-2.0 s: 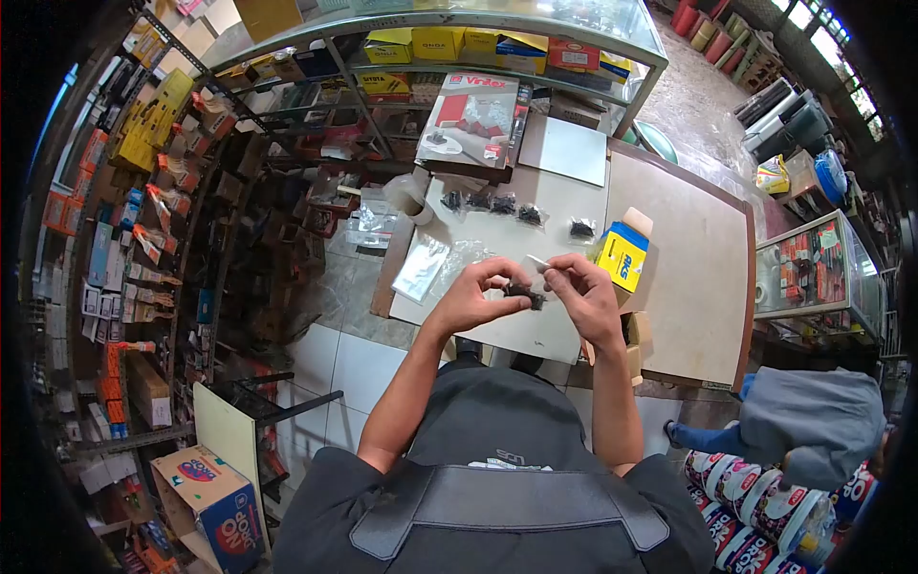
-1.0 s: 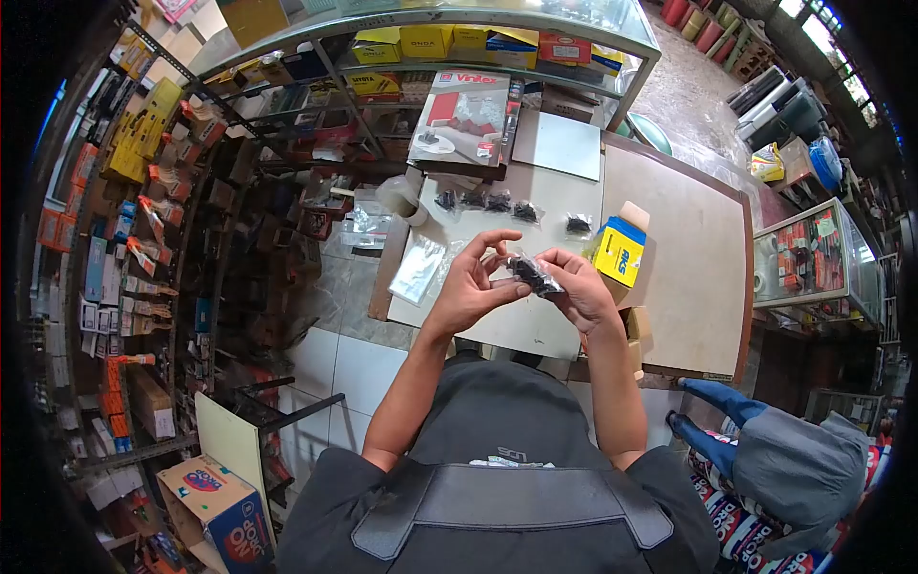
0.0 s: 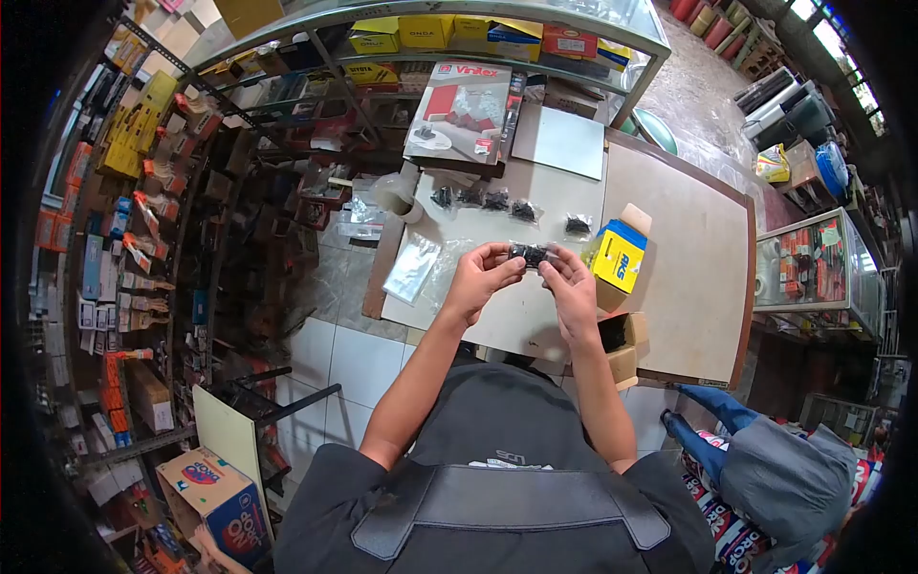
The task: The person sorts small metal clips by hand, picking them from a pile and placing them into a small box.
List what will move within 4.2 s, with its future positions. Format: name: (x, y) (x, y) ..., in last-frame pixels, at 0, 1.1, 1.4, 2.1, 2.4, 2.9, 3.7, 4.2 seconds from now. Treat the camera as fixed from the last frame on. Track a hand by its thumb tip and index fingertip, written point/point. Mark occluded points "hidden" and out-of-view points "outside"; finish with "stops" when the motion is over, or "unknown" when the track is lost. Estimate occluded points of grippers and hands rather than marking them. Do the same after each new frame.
small clear bag of black clips: (531, 255) (552, 222) stops
empty clear plastic bag: hidden hidden hidden hidden hidden hidden (450, 277) (436, 290)
left hand: (519, 260)/(517, 251) (545, 222)/(540, 213) (547, 226)/(546, 219) (541, 244)/(545, 220) (516, 274)/(523, 254) (454, 313)/(450, 298) (421, 294)/(419, 294) (402, 282)/(402, 281)
right hand: (544, 265)/(549, 248) (560, 240)/(565, 230) (554, 245)/(562, 226) (552, 256)/(561, 227) (557, 265)/(554, 245) (518, 292)/(511, 281) (467, 274)/(466, 263) (467, 291)/(466, 280)

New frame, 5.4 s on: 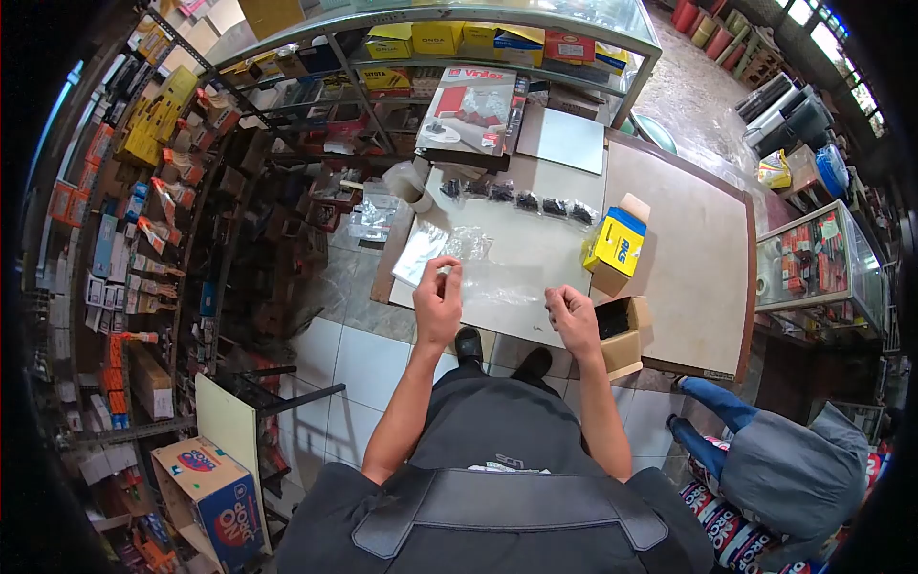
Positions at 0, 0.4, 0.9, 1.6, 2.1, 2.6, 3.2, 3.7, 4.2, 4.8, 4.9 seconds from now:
empty clear plastic bag: (502, 284) (537, 295) (541, 254) (505, 243) (505, 253) (496, 264) (500, 279) (505, 297) (499, 300) (484, 307) (482, 311)
left hand: (458, 270)/(456, 266) (507, 276)/(505, 272) (496, 232)/(494, 227) (454, 230)/(451, 223) (459, 237)/(457, 228) (456, 240)/(456, 234) (461, 256)/(459, 251) (473, 268)/(469, 260) (457, 281)/(452, 271) (437, 296)/(433, 289) (436, 294)/(432, 287)
right hand: (545, 295)/(546, 308) (567, 284)/(565, 279) (596, 254)/(588, 243) (552, 264)/(543, 252) (542, 270)/(542, 272) (548, 270)/(530, 271) (547, 287)/(534, 284) (542, 314)/(534, 306) (539, 310)/(530, 306) (525, 299)/(526, 306) (523, 306)/(525, 309)

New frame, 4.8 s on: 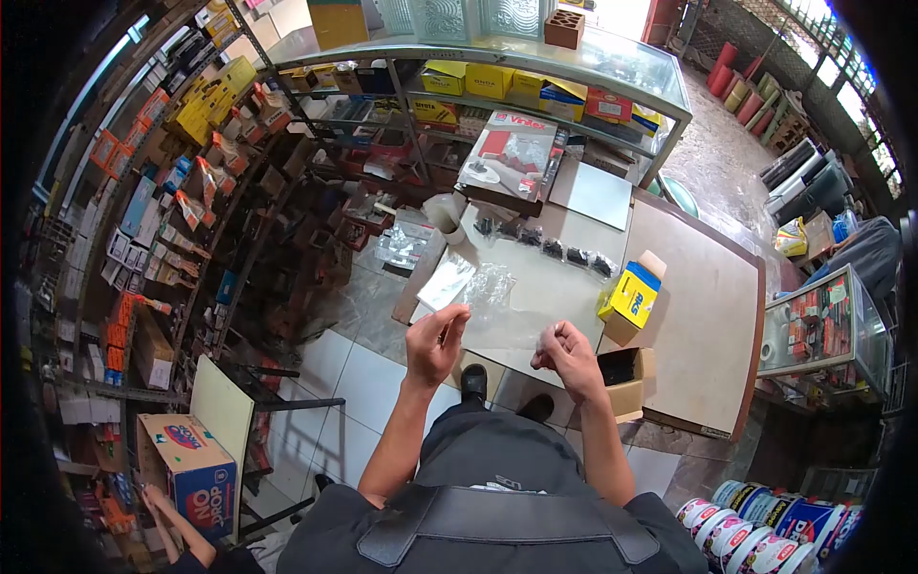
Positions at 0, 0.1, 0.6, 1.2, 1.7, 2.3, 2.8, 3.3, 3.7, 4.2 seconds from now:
empty clear plastic bag: (506, 333) (505, 335) (509, 345) (508, 345) (509, 345) (517, 318) (541, 315) (533, 320) (542, 330) (548, 328)
left hand: (466, 316)/(463, 309) (466, 314)/(463, 307) (479, 320)/(477, 312) (475, 322)/(474, 312) (476, 324)/(475, 312) (532, 363)/(524, 333) (519, 329)/(519, 319) (529, 342)/(535, 344) (524, 321)/(526, 320) (541, 338)/(548, 338)
right hand: (544, 331)/(544, 338) (542, 336)/(543, 340) (542, 357)/(544, 356) (543, 366)/(546, 374) (544, 354)/(541, 348) (532, 342)/(539, 341) (539, 345)/(546, 339) (549, 348)/(554, 343) (552, 338)/(544, 344) (563, 327)/(566, 326)

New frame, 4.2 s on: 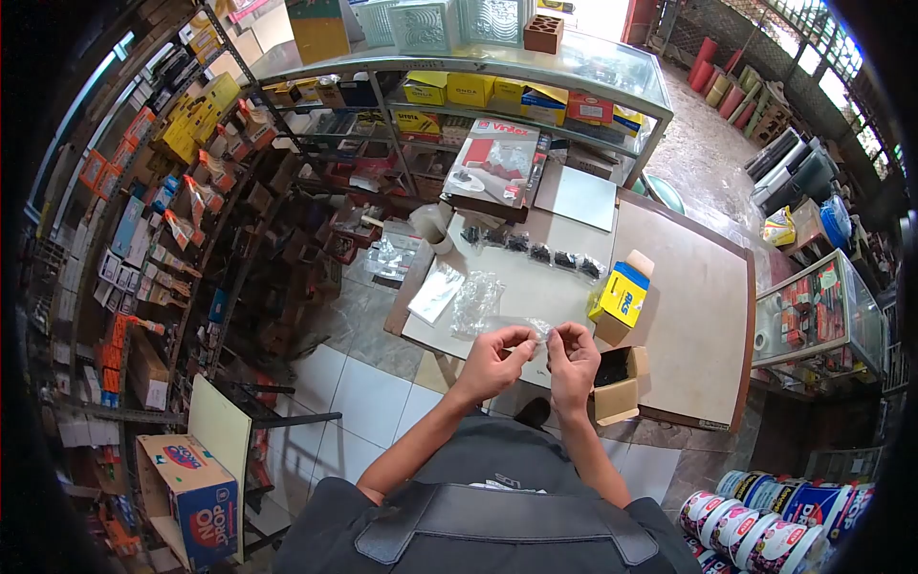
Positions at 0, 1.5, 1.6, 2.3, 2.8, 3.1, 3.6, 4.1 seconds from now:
empty clear plastic bag: (538, 333) (516, 332) (518, 331) (522, 317) (528, 314) (539, 320) (543, 314) (542, 309)
left hand: (532, 343)/(539, 342) (516, 341)/(510, 333) (517, 340)/(511, 329) (519, 343)/(518, 334) (528, 344)/(531, 333) (534, 348)/(527, 335) (537, 338)/(537, 330) (535, 330)/(538, 318)
right hand: (553, 331)/(556, 330) (516, 355)/(523, 354) (517, 352)/(526, 352) (544, 336)/(549, 329) (536, 338)/(548, 335) (557, 338)/(566, 343) (557, 335)/(570, 339) (558, 323)/(571, 327)

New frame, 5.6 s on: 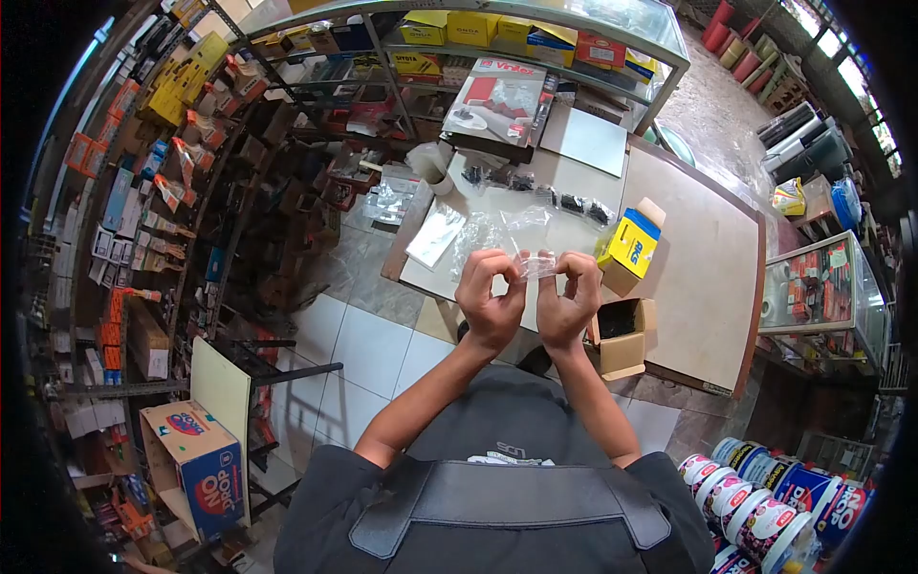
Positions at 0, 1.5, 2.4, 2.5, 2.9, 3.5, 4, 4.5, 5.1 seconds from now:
empty clear plastic bag: (529, 240) (508, 228) (511, 264) (514, 261) (519, 263) (523, 258) (546, 260) (569, 238) (590, 218)
left hand: (525, 265)/(508, 268) (496, 249)/(482, 250) (499, 277)/(480, 269) (498, 277)/(476, 267) (489, 284)/(462, 269) (497, 279)/(500, 271) (521, 276)/(521, 268) (546, 265)/(544, 254) (565, 245)/(565, 242)
right hand: (546, 260)/(560, 267) (528, 278)/(546, 267) (507, 292)/(517, 285) (508, 293)/(517, 287) (517, 287)/(524, 283) (512, 289)/(522, 278) (540, 277)/(542, 279) (556, 266)/(565, 252) (584, 251)/(585, 249)

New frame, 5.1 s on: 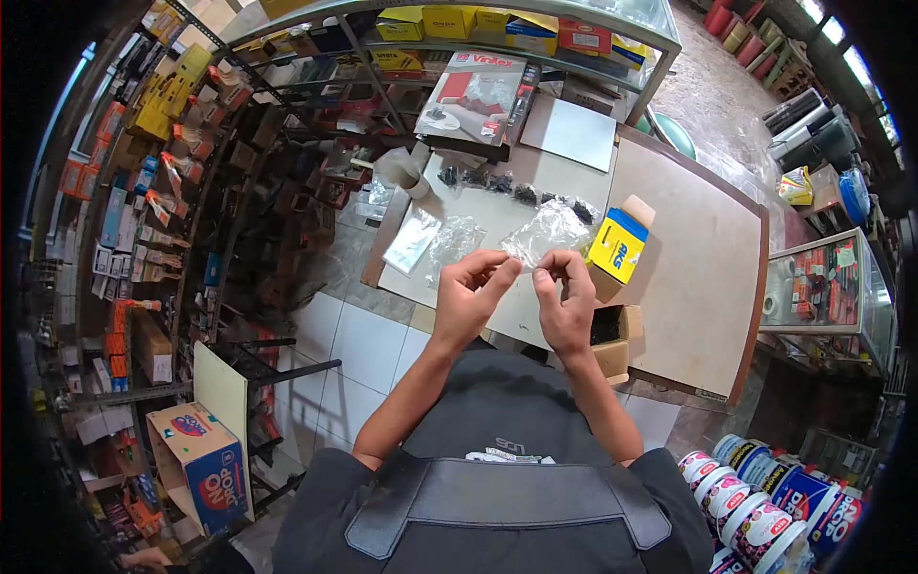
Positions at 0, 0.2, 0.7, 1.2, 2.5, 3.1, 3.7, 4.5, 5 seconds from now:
empty clear plastic bag: (545, 234) (546, 235) (530, 250) (480, 280) (392, 250) (385, 244) (477, 256) (585, 269) (588, 269)
left hand: (515, 266)/(516, 261) (519, 268)/(521, 260) (513, 289)/(514, 279) (465, 303)/(466, 294) (381, 283)/(378, 271) (382, 291)/(381, 274) (449, 296)/(450, 284) (574, 331)/(586, 299) (573, 298)/(570, 290)
right hand: (539, 270)/(541, 268) (536, 271)/(543, 265) (530, 282)/(534, 274) (479, 302)/(488, 302) (395, 272)/(402, 271) (396, 275)/(404, 265) (491, 288)/(494, 286) (583, 304)/(598, 298) (592, 303)/(609, 294)

